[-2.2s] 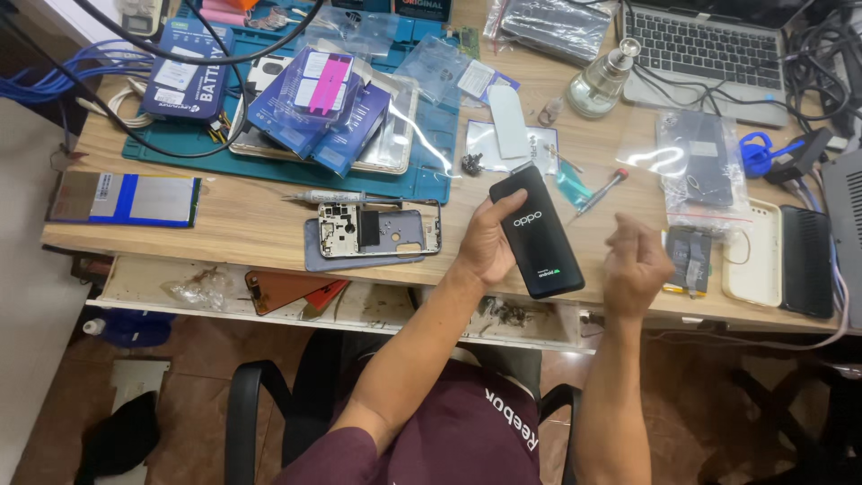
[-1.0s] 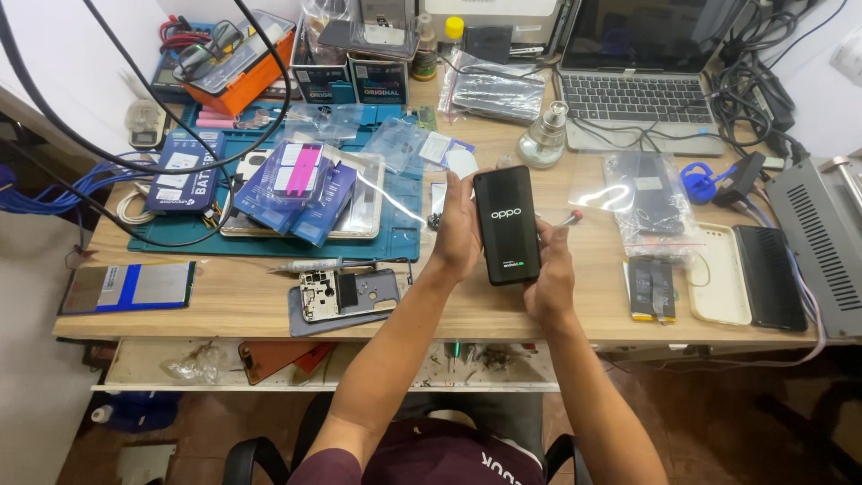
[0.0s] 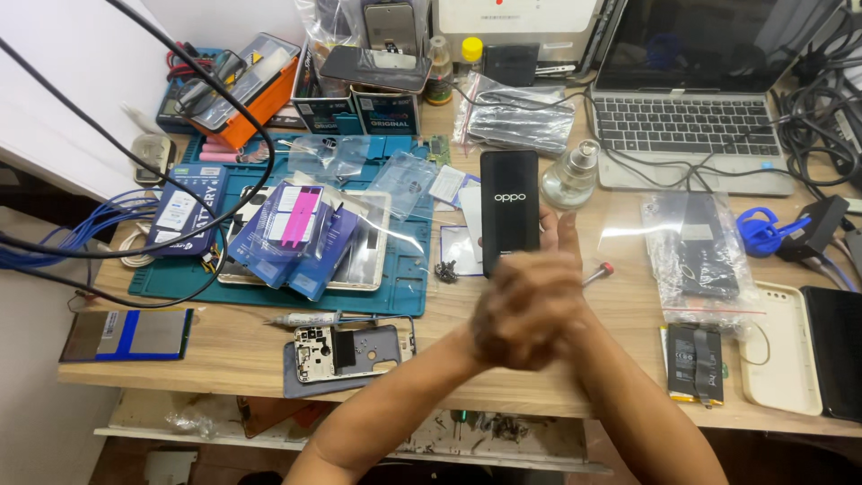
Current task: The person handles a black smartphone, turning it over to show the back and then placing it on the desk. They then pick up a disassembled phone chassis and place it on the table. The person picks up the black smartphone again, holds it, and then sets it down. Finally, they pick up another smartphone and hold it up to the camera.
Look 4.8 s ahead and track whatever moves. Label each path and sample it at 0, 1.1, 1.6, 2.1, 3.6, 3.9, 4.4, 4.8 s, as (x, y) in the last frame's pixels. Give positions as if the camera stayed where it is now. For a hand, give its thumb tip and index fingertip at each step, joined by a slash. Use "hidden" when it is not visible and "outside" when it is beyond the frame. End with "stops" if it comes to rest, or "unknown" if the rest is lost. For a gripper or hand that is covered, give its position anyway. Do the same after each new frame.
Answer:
black OPPO smartphone with open back: (510, 210) (500, 218) stops
left hand: (582, 339)/(582, 320) (440, 207)/(483, 191) stops
right hand: (572, 218)/(523, 210) (558, 224)/(511, 215) stops

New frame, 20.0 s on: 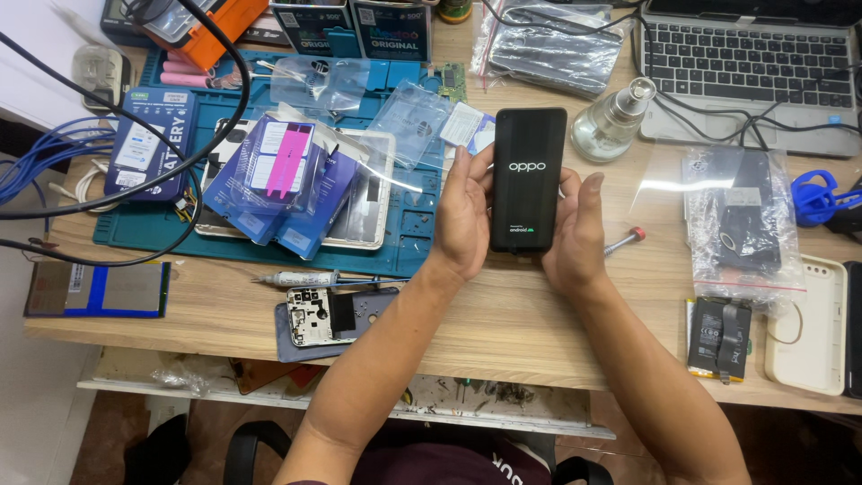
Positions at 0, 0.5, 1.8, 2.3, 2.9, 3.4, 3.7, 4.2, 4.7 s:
black OPPO smartphone with open back: (527, 179) (526, 180) (517, 171) (501, 165) (512, 160) (532, 169) (536, 174) (537, 175) (530, 172)
left hand: (459, 159)/(509, 146) (461, 158)/(506, 143) (547, 191)/(507, 138) (473, 152)/(541, 154) (481, 148)/(535, 145) (492, 164)/(534, 170) (495, 166)/(541, 174) (500, 173)/(546, 182) (493, 168)/(536, 176)
right hand: (605, 184)/(538, 179) (602, 183)/(537, 176) (595, 201)/(528, 166) (638, 207)/(560, 176) (617, 198)/(559, 186) (562, 200)/(556, 201) (570, 199)/(562, 206) (566, 198)/(562, 207) (552, 203)/(552, 188)

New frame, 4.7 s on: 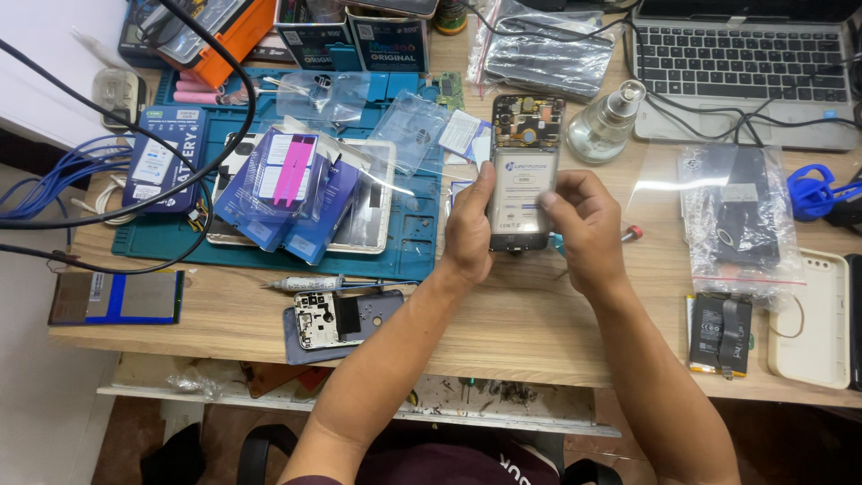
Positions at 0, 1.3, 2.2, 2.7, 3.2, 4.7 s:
black OPPO smartphone with open back: (524, 174) (497, 343) (494, 294) (486, 319) (491, 313) (491, 313)
disassembled phone chassis frame: hidden (260, 463) (252, 352) (261, 409) stops
left hand: (487, 171)/(528, 178) (501, 284)/(532, 262) (514, 236)/(535, 246) (506, 264)/(504, 247) outside outside/(433, 482)
right hand: (546, 203)/(546, 189) (495, 340)/(525, 291) (495, 325)/(526, 278) (502, 340)/(519, 302) (504, 347)/(523, 306) outside

